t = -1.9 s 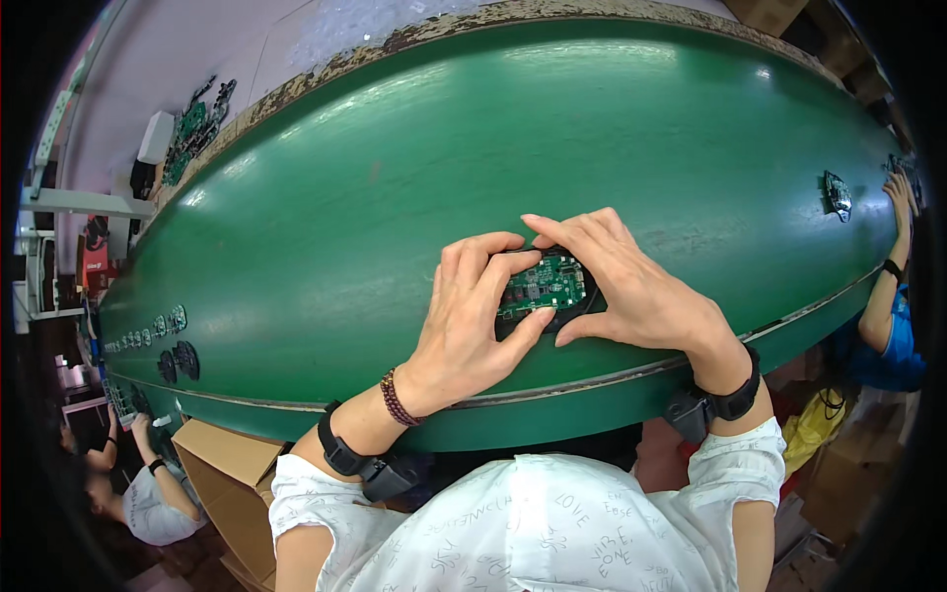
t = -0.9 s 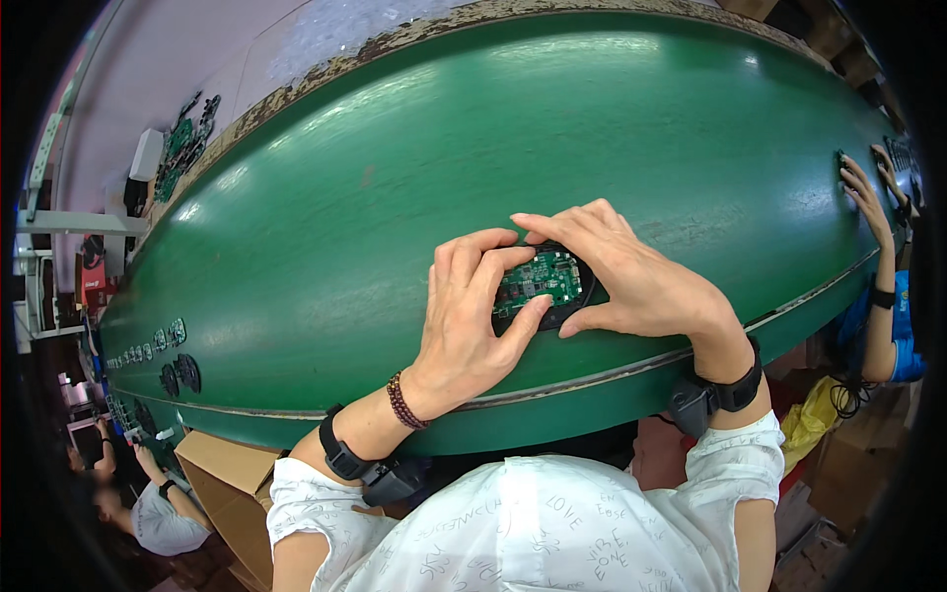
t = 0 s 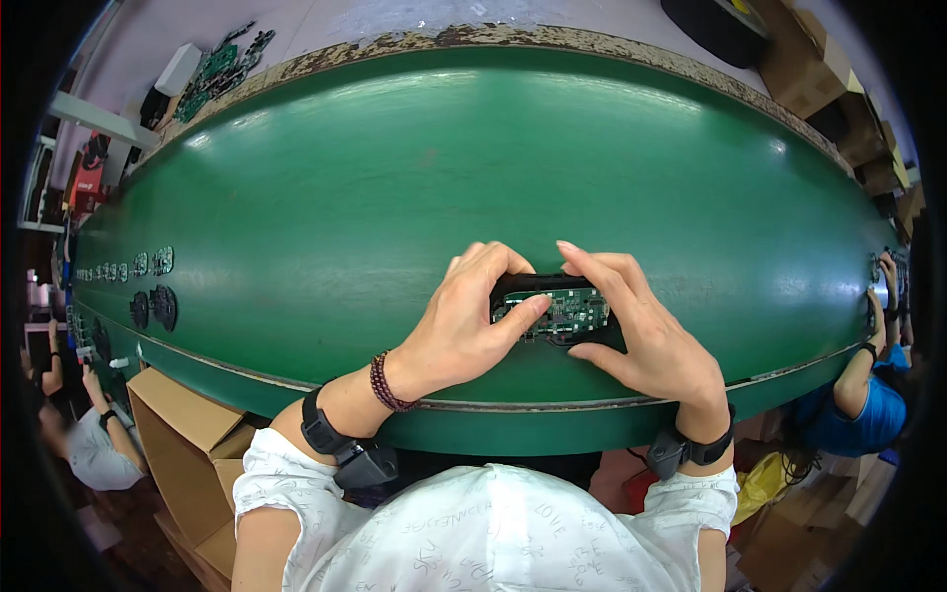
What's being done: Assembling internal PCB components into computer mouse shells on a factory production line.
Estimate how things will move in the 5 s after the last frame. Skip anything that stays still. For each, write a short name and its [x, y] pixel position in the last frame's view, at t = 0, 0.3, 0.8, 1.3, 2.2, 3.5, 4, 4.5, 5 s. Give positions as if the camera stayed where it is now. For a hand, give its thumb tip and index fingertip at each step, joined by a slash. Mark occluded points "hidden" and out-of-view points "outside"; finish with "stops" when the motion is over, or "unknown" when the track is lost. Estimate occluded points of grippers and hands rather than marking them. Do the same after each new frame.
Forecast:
black mouse base with green circuit board: [552, 308] [569, 295] [604, 271] [607, 250] [686, 204] [678, 209] [678, 223] [684, 232] [688, 244]
black mouse bottom shell: [164, 306] [164, 306] [164, 306] [164, 306] [164, 306] [378, 255] [395, 263] stops
left hand: [539, 299]/[521, 272] [556, 287]/[536, 277] [586, 270]/[570, 249] [593, 256]/[571, 237] [189, 235]/[174, 238] [333, 240]/[327, 218] [362, 64]/[360, 54] [384, 73]/[379, 70] [388, 263]/[382, 259]
right hand: [577, 349]/[562, 243] [581, 292]/[591, 284] [616, 263]/[612, 252] [612, 242]/[612, 237] [698, 195]/[700, 187] [684, 191]/[684, 177] [678, 211]/[681, 195] [667, 217]/[666, 201] [646, 221]/[646, 203]

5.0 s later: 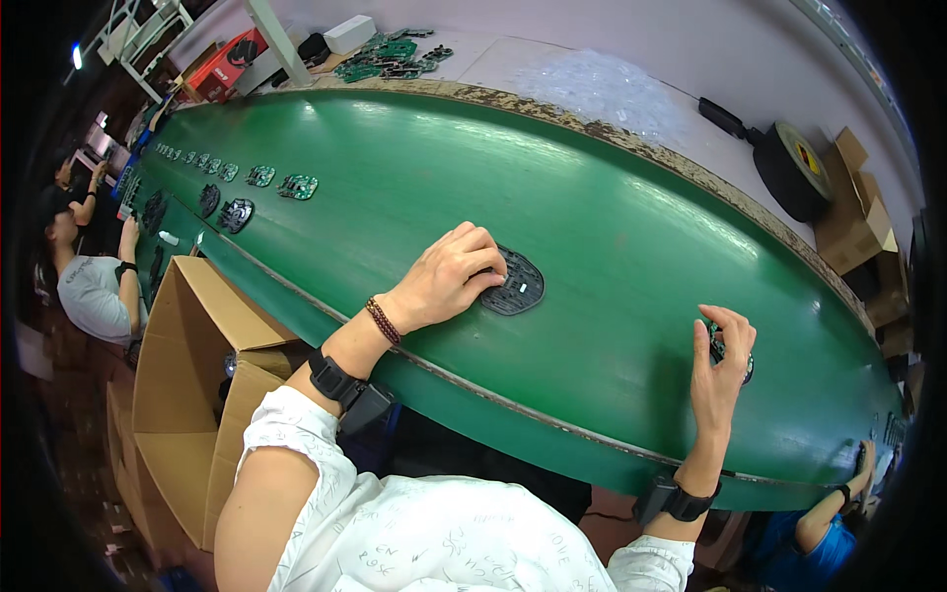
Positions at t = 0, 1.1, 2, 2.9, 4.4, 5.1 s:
black mouse bottom shell: [507, 281] [534, 286] stops
green mouse circuit board: [297, 186] [297, 186] [461, 178] [600, 189] [658, 248] [651, 254]
left hand: [496, 277]/[494, 271] [373, 172]/[365, 157] [451, 150]/[457, 135] [443, 150]/[445, 145] [529, 216]/[531, 218] [504, 324]/[536, 246]
right hand: [699, 322]/[703, 309] [712, 323]/[715, 305] [542, 203]/[542, 157] [630, 212]/[637, 182] [658, 271]/[684, 249] [653, 283]/[672, 252]

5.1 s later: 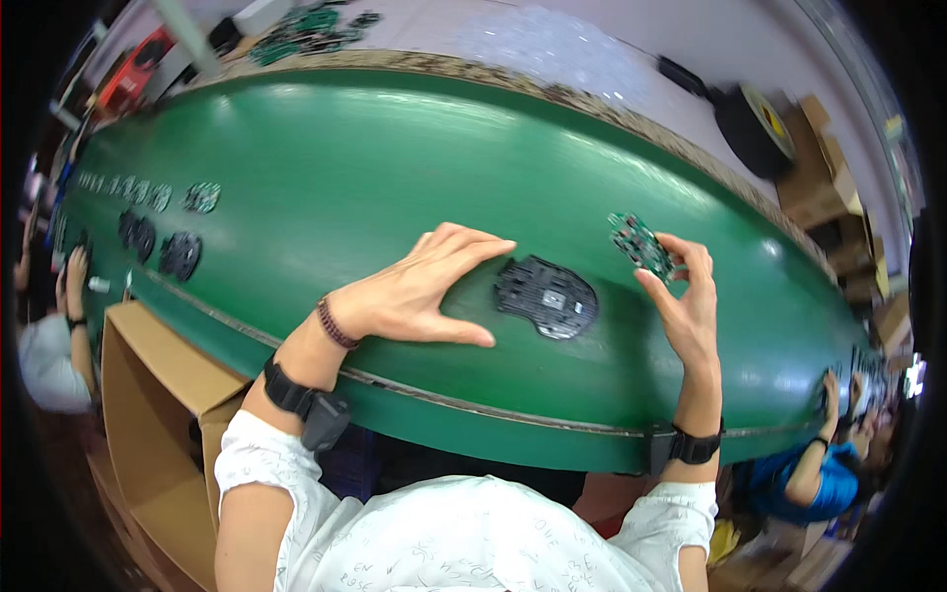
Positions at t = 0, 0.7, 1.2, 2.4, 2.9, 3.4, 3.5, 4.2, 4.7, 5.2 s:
black mouse bottom shell: [546, 296] [544, 298] [548, 319] [521, 333] [525, 341] [529, 337] [549, 348] [603, 312] [598, 303] [603, 300]
green mouse circuit board: [642, 249] [562, 304] [566, 310] [515, 332] [519, 341] [530, 338] [550, 348] [596, 337] [591, 331] [598, 325]
left hand: [488, 339]/[515, 247] [509, 330]/[548, 249] [524, 333]/[558, 250] [504, 355]/[519, 300] [507, 365]/[522, 316] [524, 355]/[530, 307] [539, 340]/[536, 295] [592, 309]/[580, 293] [593, 302]/[581, 286] [596, 299]/[584, 284]
right hand: [640, 274]/[659, 241] [569, 338]/[585, 286] [577, 336]/[584, 287] [514, 366]/[523, 280] [524, 384]/[530, 289] [535, 378]/[539, 288] [550, 376]/[564, 298] [611, 309]/[611, 295] [619, 302]/[613, 298] [625, 300]/[621, 294]

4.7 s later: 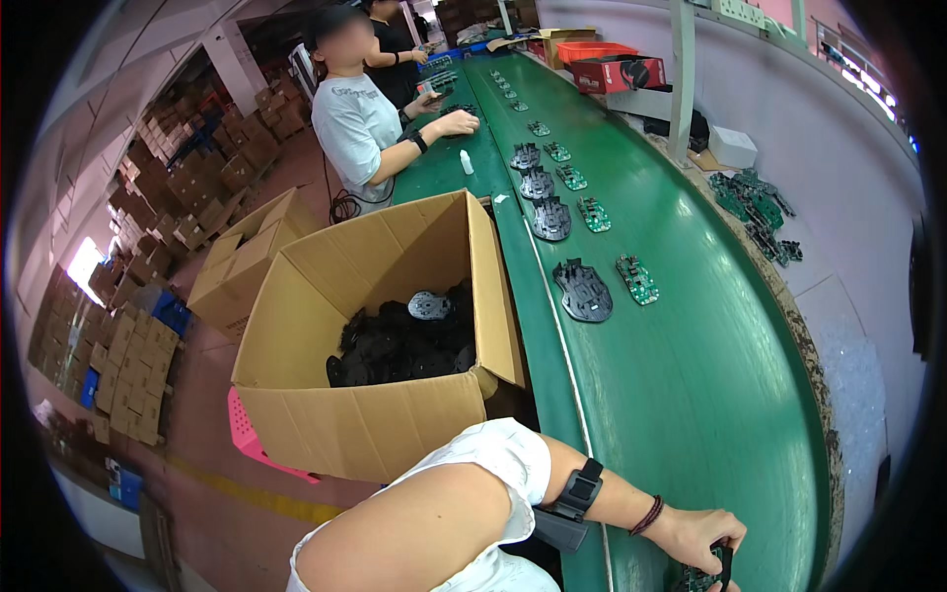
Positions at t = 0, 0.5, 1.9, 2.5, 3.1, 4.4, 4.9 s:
black mouse bottom shell: [713, 570] [717, 571] outside outside outside hidden outside
green mouse circuit board: [695, 580] [702, 581] outside outside hidden hidden outside
left hand: [710, 567]/[715, 552] [715, 567]/[718, 553] [734, 540]/[726, 540] [741, 530]/[733, 532] [743, 527]/[734, 528] [734, 538]/[726, 540] [730, 550]/[724, 548]
right hand: [716, 581]/[714, 576] [718, 583]/[718, 579] outside outside outside outside [833, 483]/[847, 474]

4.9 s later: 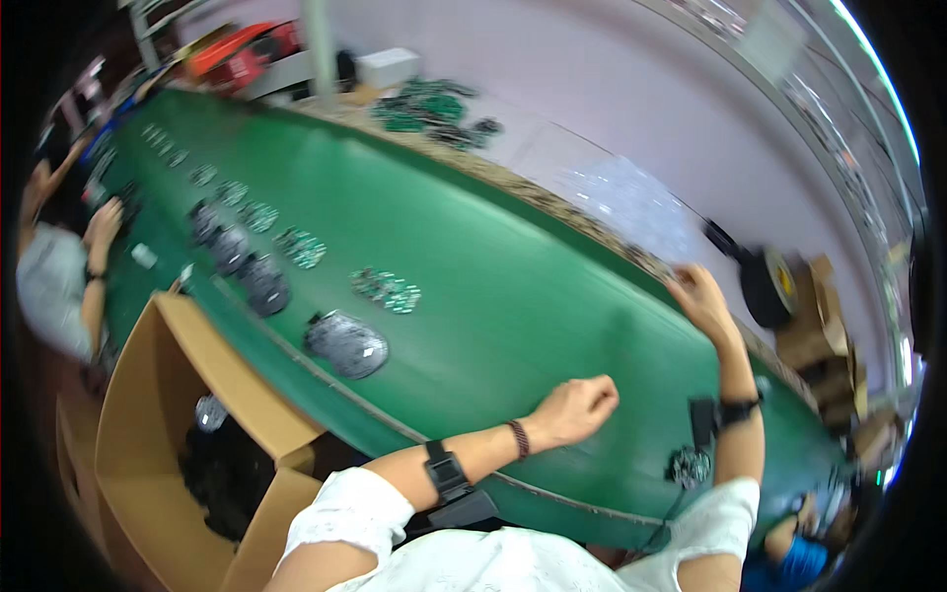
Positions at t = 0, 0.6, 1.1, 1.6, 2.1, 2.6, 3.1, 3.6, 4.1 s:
handful of clear plastic lenses: hidden hidden hidden hidden [705, 213] [706, 218] [698, 213] [691, 206] [658, 220]
left hand: [617, 398]/[611, 398] [635, 401]/[631, 403] [617, 398]/[614, 403] [620, 404]/[616, 410] [622, 401]/[619, 406] [616, 413]/[615, 417] [627, 406]/[625, 410] [627, 400]/[627, 398] [599, 308]/[622, 314]
right hand: [668, 286]/[677, 270] [690, 225]/[711, 216] [653, 206]/[666, 203] [660, 202]/[667, 206] [687, 196]/[687, 203] [693, 209]/[695, 220] [699, 210]/[704, 217] [703, 200]/[710, 199] [645, 224]/[634, 208]

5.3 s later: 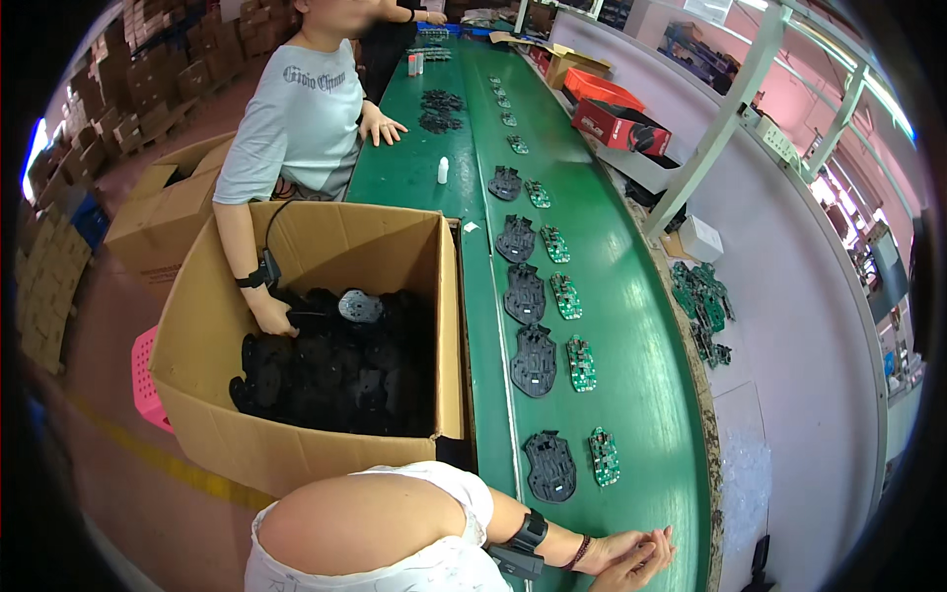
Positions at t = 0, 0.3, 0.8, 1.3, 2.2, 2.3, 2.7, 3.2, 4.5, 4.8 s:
black mouse bottom shell: [549, 466] [549, 466] [549, 466] [549, 466] [549, 466] [549, 466] [549, 466] [549, 466] [554, 532] [558, 538]
handful of clear plastic lenses: [647, 546] [646, 552] [632, 563] [656, 534] [626, 419] [618, 423] [621, 385] [593, 330] hidden hidden
left hand: [658, 541]/[653, 558] [657, 549]/[654, 567] [650, 548]/[652, 563] [669, 514]/[668, 530] [656, 415]/[638, 422] [653, 421]/[633, 424] [638, 370]/[632, 374] [609, 319]/[611, 318] [634, 445]/[638, 446] [644, 449]/[662, 439]
right hand: [653, 539]/[651, 532] [654, 540]/[661, 533] [663, 565]/[671, 561] outside outside outside outside outside [531, 526]/[594, 503] [536, 537]/[603, 510]

